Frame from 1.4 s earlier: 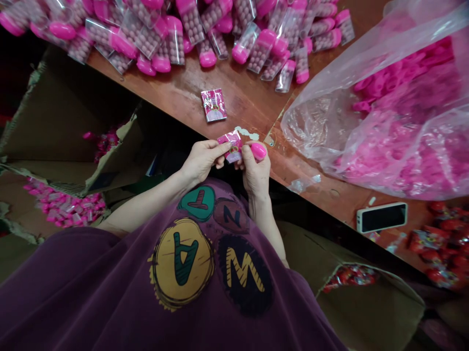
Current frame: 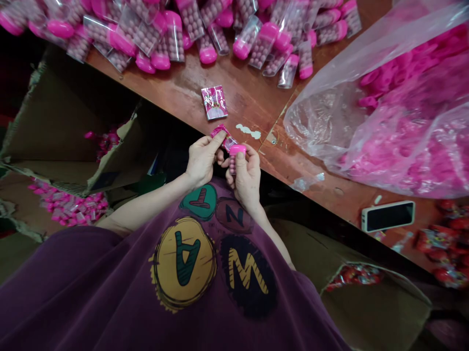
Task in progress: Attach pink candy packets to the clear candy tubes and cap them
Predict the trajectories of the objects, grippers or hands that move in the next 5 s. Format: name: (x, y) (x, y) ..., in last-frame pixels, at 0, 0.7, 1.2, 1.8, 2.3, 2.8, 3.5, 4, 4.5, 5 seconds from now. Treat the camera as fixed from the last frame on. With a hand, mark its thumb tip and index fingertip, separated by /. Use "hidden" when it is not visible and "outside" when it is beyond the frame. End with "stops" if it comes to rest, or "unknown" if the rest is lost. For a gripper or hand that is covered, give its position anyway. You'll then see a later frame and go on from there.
pink printed candy packet: (224, 137) (223, 137) (230, 138) (225, 133) (228, 128) (226, 131) (218, 137) (228, 140) (227, 138) (223, 144)
left hand: (227, 122)/(218, 146) (228, 127)/(220, 147) (241, 148)/(236, 153) (240, 144)/(232, 153) (239, 139)/(233, 148) (236, 133)/(234, 147) (231, 139)/(235, 146) (242, 147)/(237, 155) (237, 136)/(228, 153) (234, 145)/(230, 159)
right hand: (239, 149)/(240, 147) (232, 152)/(233, 142) (228, 158)/(242, 139) (229, 163)/(241, 140) (231, 160)/(241, 139) (233, 157)/(241, 139) (231, 158)/(240, 141) (234, 158)/(241, 142) (229, 160)/(239, 143) (228, 159)/(233, 143)

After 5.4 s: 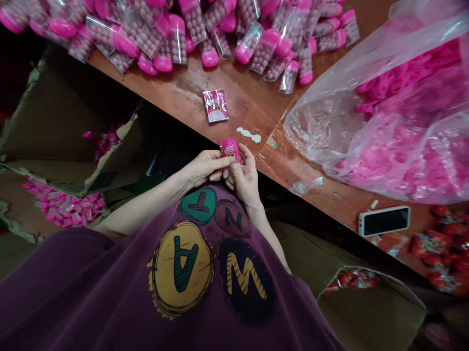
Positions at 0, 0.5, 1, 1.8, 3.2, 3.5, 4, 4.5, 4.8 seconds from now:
clear candy tube with pink cap: (232, 156) (165, 125) hidden hidden hidden hidden hidden hidden hidden
pink printed candy packet: (230, 151) (157, 121) hidden hidden hidden hidden hidden hidden hidden
clear candy tube with pink cap: hidden hidden hidden (27, 8) (225, 153) (257, 149) (257, 142) (253, 136) (261, 140)
pink printed candy packet: (215, 105) (215, 105) (215, 105) (215, 105) (215, 105) (215, 105) (218, 108) (230, 138) (234, 145)
left hand: (241, 155)/(230, 166) (162, 126)/(172, 135) (51, 54)/(52, 56) unknown
right hand: (231, 160)/(236, 143) (202, 153)/(205, 142) (188, 157)/(189, 155) (190, 156)/(194, 156) (221, 155)/(218, 140) (238, 145)/(244, 138) (239, 136)/(246, 133) (235, 125)/(243, 128) (240, 136)/(253, 130)

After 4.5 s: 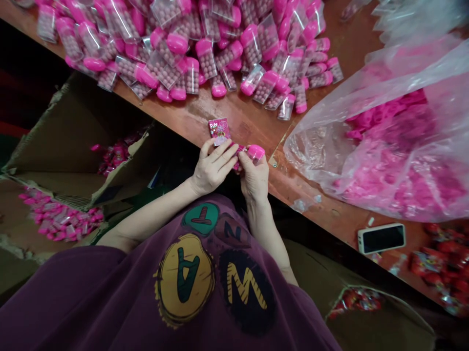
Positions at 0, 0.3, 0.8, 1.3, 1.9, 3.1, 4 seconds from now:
clear candy tube with pink cap: (254, 155) (262, 159) (254, 165) (256, 167) (247, 178) (239, 176) (232, 173)
pink printed candy packet: (236, 160) (240, 166) (236, 164) (236, 168) (229, 160) (227, 162) (223, 157)
left hand: (233, 164)/(238, 159) (237, 168)/(232, 162) (243, 166)/(234, 175) (248, 162)/(236, 176) (233, 152)/(224, 167) (245, 169)/(239, 174) (240, 168)/(238, 172)
right hand: (241, 149)/(247, 150) (246, 159)/(257, 153) (240, 167)/(249, 160) (243, 166)/(250, 163) (252, 172)/(248, 175) (232, 179)/(241, 162) (234, 181)/(237, 162)

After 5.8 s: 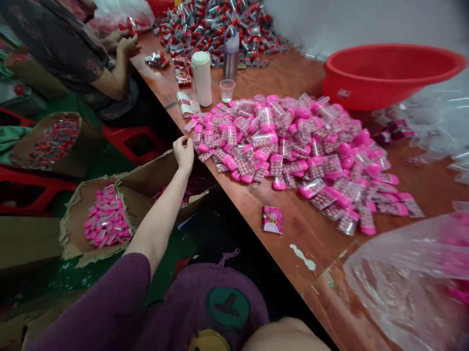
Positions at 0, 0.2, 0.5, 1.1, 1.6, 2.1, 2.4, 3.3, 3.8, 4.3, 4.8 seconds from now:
clear candy tube with pink cap: hidden hidden hidden (189, 133) (192, 134) (235, 203) (265, 239) (303, 264) (298, 259) (310, 272) (302, 284)
pink printed candy packet: (273, 219) (273, 219) (273, 219) (273, 219) (273, 219) (273, 219) (273, 219) (273, 219) (269, 223) (284, 260) (278, 265)
left hand: (190, 139)/(188, 137) (197, 134)/(193, 137) (199, 133)/(193, 135) (190, 134)/(189, 137) (193, 135)/(193, 137) (234, 200)/(233, 210) (263, 241)/(258, 244) (267, 244)/(267, 239) (270, 237)/(278, 233) (280, 277)/(280, 254) (290, 274)/(282, 268)

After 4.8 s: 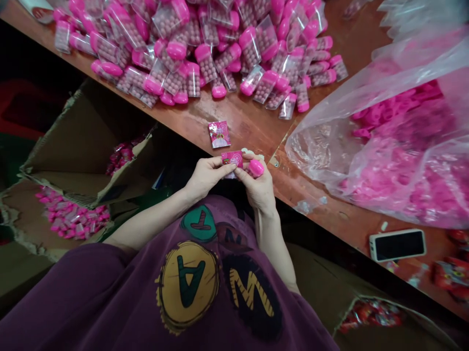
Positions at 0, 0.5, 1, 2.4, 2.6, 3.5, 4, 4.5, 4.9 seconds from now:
clear candy tube with pink cap: (254, 169) (256, 173) (255, 174) (239, 179) (235, 180) (235, 176) (229, 172) stops
pink printed candy packet: (232, 163) (234, 173) (228, 166) (225, 163) (225, 163) (225, 159) (222, 156) (219, 155) (221, 159)
left hand: (241, 164)/(237, 165) (245, 162)/(235, 172) (233, 153)/(226, 166) (228, 150)/(223, 167) (228, 150)/(224, 168) (240, 164)/(236, 172) (233, 161)/(232, 170) (229, 163)/(231, 168) (233, 166)/(230, 172)
right hand: (234, 167)/(243, 156) (240, 164)/(246, 158) (250, 165)/(254, 164) (235, 175)/(243, 168) (234, 175)/(240, 168) (230, 180)/(241, 163) (228, 181)/(238, 166) (229, 180)/(235, 167) (226, 181)/(234, 166)

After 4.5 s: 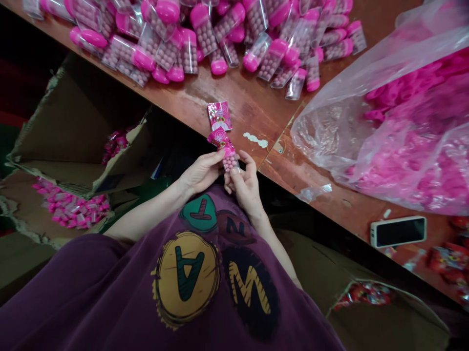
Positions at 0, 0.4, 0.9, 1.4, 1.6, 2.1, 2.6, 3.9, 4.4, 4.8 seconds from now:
clear candy tube with pink cap: (230, 161) (228, 160) (224, 162) (220, 163) (223, 161) (221, 162) (220, 161) (209, 151) (81, 121) hidden
pink printed candy packet: (220, 139) (222, 143) (219, 148) (211, 150) (215, 147) (214, 148) (216, 150) (211, 153) (79, 119) hidden
left hand: (231, 148)/(233, 154) (235, 151)/(232, 158) (233, 154)/(231, 160) (228, 149)/(224, 158) (226, 148)/(227, 156) (222, 149)/(222, 157) (226, 150)/(223, 160) (213, 145)/(213, 152) (81, 114)/(92, 122) (95, 46)/(93, 42)
right hand: (231, 167)/(238, 153) (227, 168)/(236, 152) (225, 167)/(232, 153) (219, 169)/(230, 154) (222, 168)/(231, 154) (220, 167)/(229, 155) (218, 169)/(226, 154) (205, 160)/(212, 148) (192, 153)/(188, 153) (152, 133)/(147, 136)

